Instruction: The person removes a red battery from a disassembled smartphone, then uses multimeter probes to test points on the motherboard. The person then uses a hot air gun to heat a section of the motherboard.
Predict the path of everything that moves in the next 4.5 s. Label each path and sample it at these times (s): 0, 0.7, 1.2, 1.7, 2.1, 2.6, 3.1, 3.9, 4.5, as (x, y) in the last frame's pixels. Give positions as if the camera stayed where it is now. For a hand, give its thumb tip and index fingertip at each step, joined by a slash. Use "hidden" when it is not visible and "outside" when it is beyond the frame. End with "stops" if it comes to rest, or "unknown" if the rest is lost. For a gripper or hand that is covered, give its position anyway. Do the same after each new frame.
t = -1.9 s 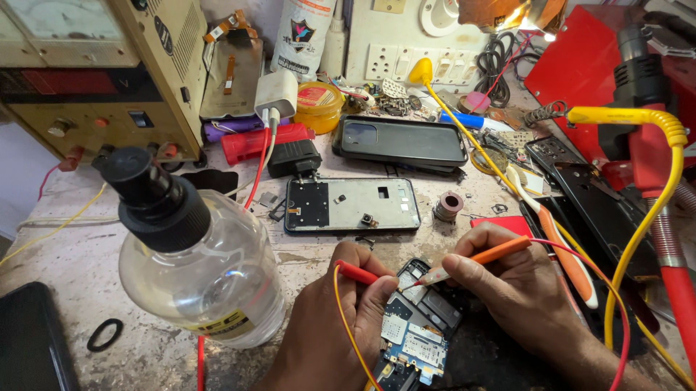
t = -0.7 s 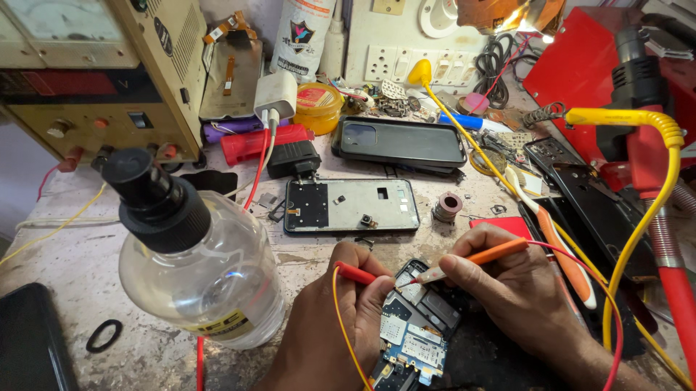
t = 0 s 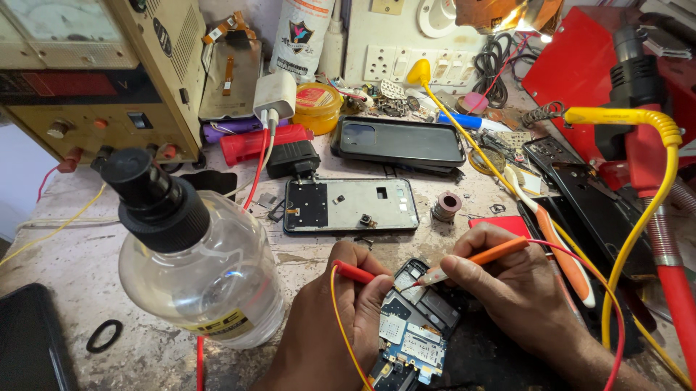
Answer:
red multimeter probe: (356, 273) (356, 273) (354, 275) (351, 275) (354, 275) (355, 276) (371, 296) hidden hidden
orange multimeter probe: (477, 260) (479, 259) (476, 262) (474, 262) (473, 262) (474, 264) (524, 257) (639, 270) (691, 276)
disassembled black smartphone body: (410, 327) (410, 327) (410, 327) (410, 327) (410, 327) (410, 327) (410, 327) (415, 349) (420, 332)
blue phone motherboard: (410, 341) (410, 341) (410, 341) (410, 341) (410, 341) (410, 341) (410, 341) (410, 341) (426, 334)
left hand: (388, 279)/(374, 267) (389, 280)/(374, 267) (385, 280)/(373, 272) (383, 281)/(371, 269) (386, 279)/(371, 269) (386, 281)/(373, 269) (399, 293)/(391, 270) outside/(368, 285) outside/(387, 272)
right hand: (449, 265)/(454, 270) (449, 267)/(454, 270) (447, 265)/(457, 270) (446, 265)/(453, 272) (446, 267)/(452, 271) (447, 269)/(452, 272) (500, 262)/(488, 230) (691, 329)/outside outside/(672, 232)

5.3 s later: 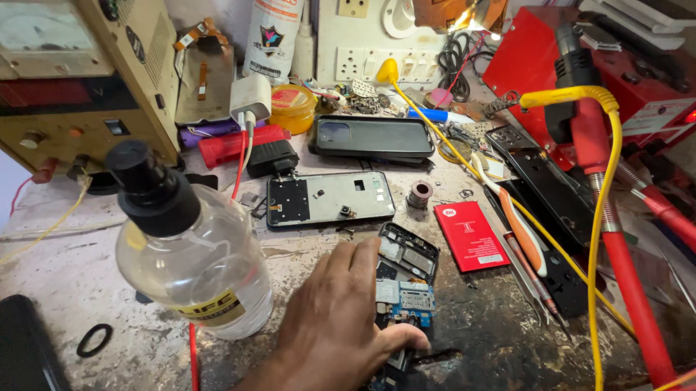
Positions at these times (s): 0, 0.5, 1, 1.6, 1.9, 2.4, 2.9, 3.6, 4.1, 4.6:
red multimeter probe: hidden (444, 314) (349, 249) (340, 284) (333, 300) (335, 331) (338, 338) (343, 340) stops
orange multimeter probe: (560, 292) (486, 346) (529, 331) (464, 310) (516, 318) (524, 293) (474, 259) (451, 255) (447, 252) (445, 250)
blue phone motherboard: (403, 298) (401, 295) (398, 290) (400, 292) (391, 288) stops
left hand: (427, 347)/(369, 232) (420, 301)/(439, 258) (383, 233)/(382, 251) (372, 276)/(363, 276) (369, 288)/(357, 285) (365, 307)/(355, 300) (363, 313)/(354, 308) stops

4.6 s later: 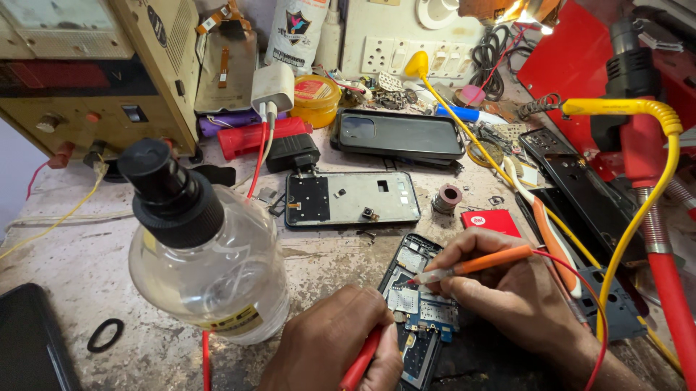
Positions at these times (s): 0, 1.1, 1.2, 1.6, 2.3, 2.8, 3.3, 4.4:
red multimeter probe: (364, 356) (362, 356) (361, 356) (361, 356) (362, 355) (361, 355) (362, 356) (433, 390)
orange multimeter probe: (476, 264) (474, 262) (474, 261) (473, 262) (477, 260) (478, 260) (477, 261) (452, 377)
left hand: (386, 333)/(382, 323) (385, 330)/(378, 322) (385, 330)/(379, 322) (384, 328)/(379, 322) (385, 329)/(378, 322) (384, 329)/(377, 323) (383, 328)/(376, 322) (409, 338)/(414, 309)
right hand: (448, 285)/(440, 271) (444, 284)/(439, 270) (446, 282)/(438, 270) (444, 283)/(437, 270) (441, 282)/(439, 271) (441, 281)/(441, 271) (442, 283)/(440, 273) (426, 357)/(424, 330)

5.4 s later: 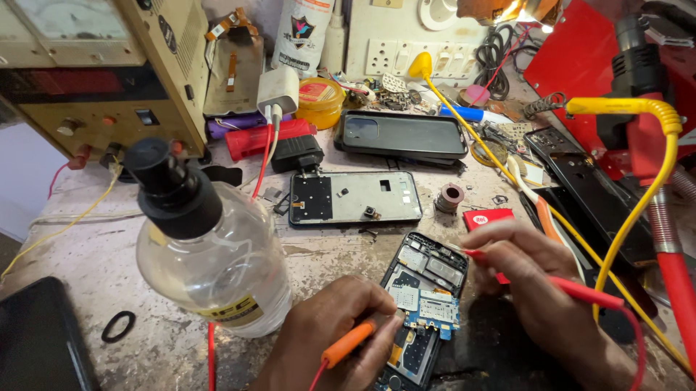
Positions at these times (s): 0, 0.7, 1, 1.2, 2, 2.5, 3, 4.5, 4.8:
red multimeter probe: (533, 276) (478, 260) (471, 256) stops
orange multimeter probe: (355, 339) (355, 342) (355, 342) (355, 342) (357, 338) (354, 339) (345, 328) (344, 322) (345, 321)
left hand: (388, 327)/(382, 316) (391, 330)/(384, 315) (390, 331)/(385, 317) (388, 331)/(383, 317) (388, 326)/(374, 299) (385, 328)/(373, 293) stops
right hand: (491, 254)/(475, 251) (458, 275)/(448, 265) (448, 272)/(446, 267) (443, 273)/(447, 262) (445, 275)/(447, 264) stops

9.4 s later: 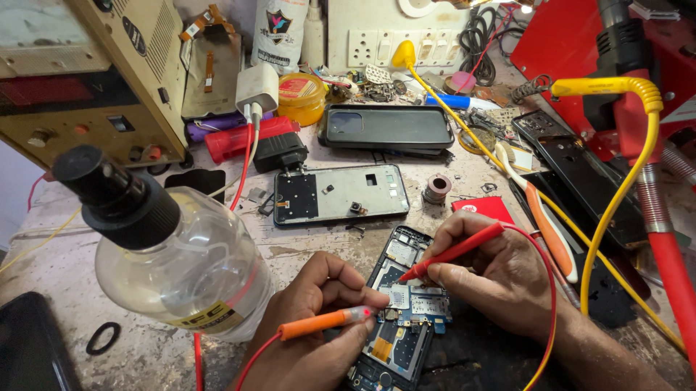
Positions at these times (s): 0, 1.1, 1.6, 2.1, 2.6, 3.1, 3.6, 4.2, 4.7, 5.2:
red multimeter probe: (454, 251) (452, 252) (453, 251) (454, 251) (455, 251) (455, 251) (454, 251) (454, 250) (456, 249) (518, 228)
orange multimeter probe: (325, 321) (326, 321) (326, 321) (326, 320) (326, 320) (327, 321) (326, 321) (326, 321) (327, 321) (335, 341)
left hand: (368, 319)/(361, 286) (367, 322)/(363, 287) (367, 321)/(362, 287) (369, 321)/(360, 287) (368, 320)/(362, 286) (368, 320)/(362, 287) (368, 321)/(361, 289) (369, 322)/(360, 288) (369, 320)/(360, 287) (380, 308)/(363, 289)
right hand: (433, 273)/(433, 259) (433, 274)/(431, 257) (434, 272)/(433, 258) (436, 272)/(436, 257) (436, 272)/(436, 259) (436, 271)/(436, 259) (437, 271)/(437, 257) (435, 271)/(436, 259) (435, 269)/(437, 257) (482, 229)/(483, 212)

